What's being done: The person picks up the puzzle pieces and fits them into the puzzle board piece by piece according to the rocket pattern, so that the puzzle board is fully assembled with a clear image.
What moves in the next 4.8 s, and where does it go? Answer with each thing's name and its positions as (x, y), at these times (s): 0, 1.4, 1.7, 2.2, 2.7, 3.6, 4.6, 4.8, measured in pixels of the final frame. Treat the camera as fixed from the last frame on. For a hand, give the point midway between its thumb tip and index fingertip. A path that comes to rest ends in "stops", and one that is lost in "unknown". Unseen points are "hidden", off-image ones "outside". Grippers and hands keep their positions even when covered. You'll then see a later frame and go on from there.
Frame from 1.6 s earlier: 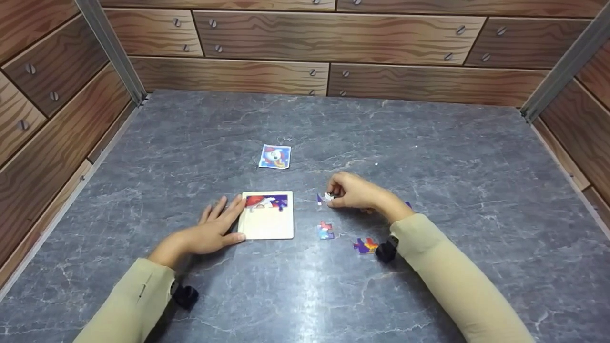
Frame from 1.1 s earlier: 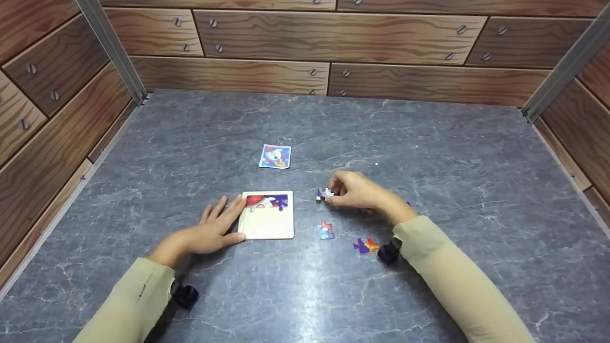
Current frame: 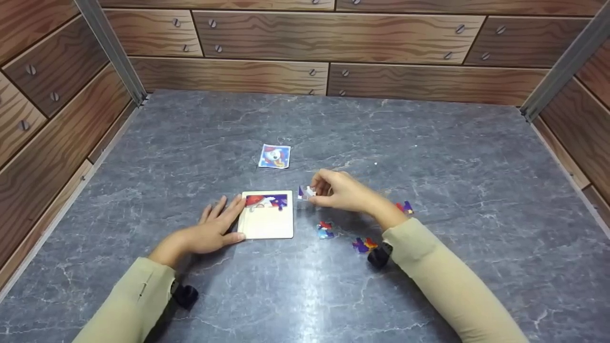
white and purple puzzle piece: (306, 192) (259, 212) (254, 213) stops
right hand: (320, 199) (276, 217) (271, 219) (271, 220) (269, 220) (264, 215) stops

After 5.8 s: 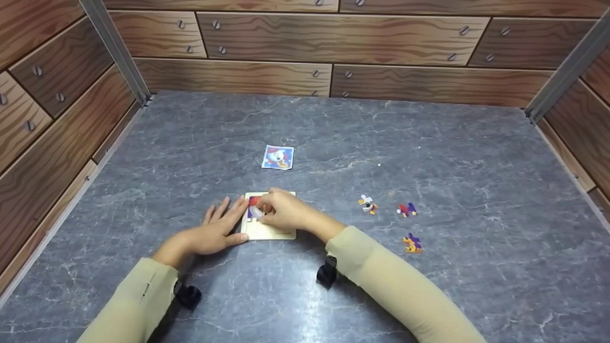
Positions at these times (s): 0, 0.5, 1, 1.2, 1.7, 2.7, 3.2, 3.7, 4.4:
right hand: (269, 219) (266, 220) (265, 220) (266, 221) (271, 219) (304, 209) (332, 205) (362, 200) (377, 204)

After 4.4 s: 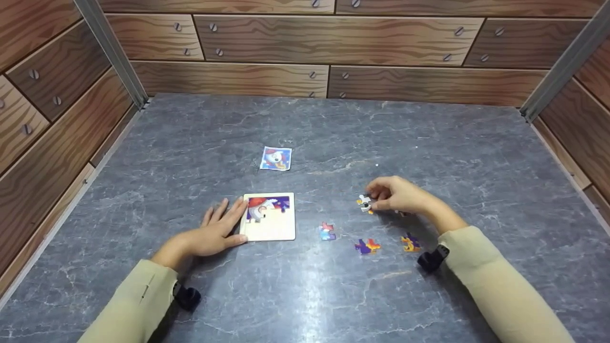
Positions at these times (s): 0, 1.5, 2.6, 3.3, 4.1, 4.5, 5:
white and orange face puzzle piece: (365, 203) (364, 202) (364, 209) (344, 202) (303, 205) (283, 208) (270, 212)
right hand: (375, 203) (376, 208) (376, 215) (357, 209) (318, 213) (300, 215) (287, 217)

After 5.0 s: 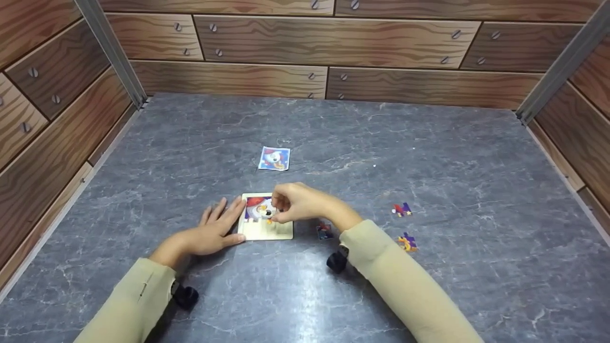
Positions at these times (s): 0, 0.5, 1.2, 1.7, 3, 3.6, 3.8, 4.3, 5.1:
right hand: (285, 217) (283, 219) (283, 219) (277, 217) (301, 210) (322, 206) (328, 207) (346, 205) (389, 201)

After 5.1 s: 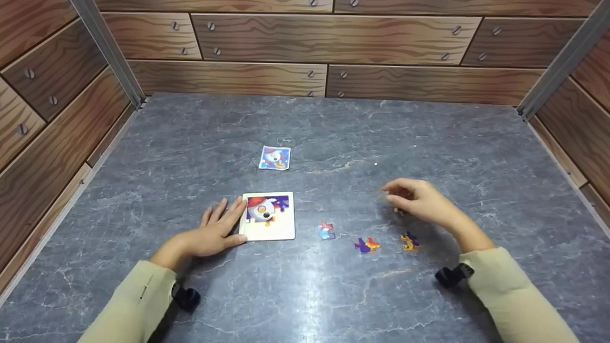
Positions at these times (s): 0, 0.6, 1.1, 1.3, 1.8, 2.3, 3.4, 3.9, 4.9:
red and purple puzzle piece: (399, 211) (399, 211) (404, 207) (404, 207) (405, 208) (406, 208) (405, 202) (401, 194) (367, 196)
right hand: (391, 200) (413, 206) (411, 211) (411, 211) (414, 213) (414, 213) (416, 212) (410, 204) (379, 205)

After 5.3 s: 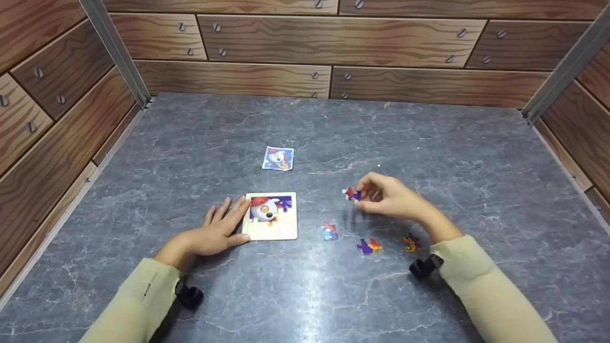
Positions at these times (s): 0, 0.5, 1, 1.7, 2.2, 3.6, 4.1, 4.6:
red and purple puzzle piece: (352, 193) (322, 197) (300, 200) (285, 211) stops
right hand: (365, 204) (336, 206) (315, 209) (300, 218) (299, 221) (291, 220) stops

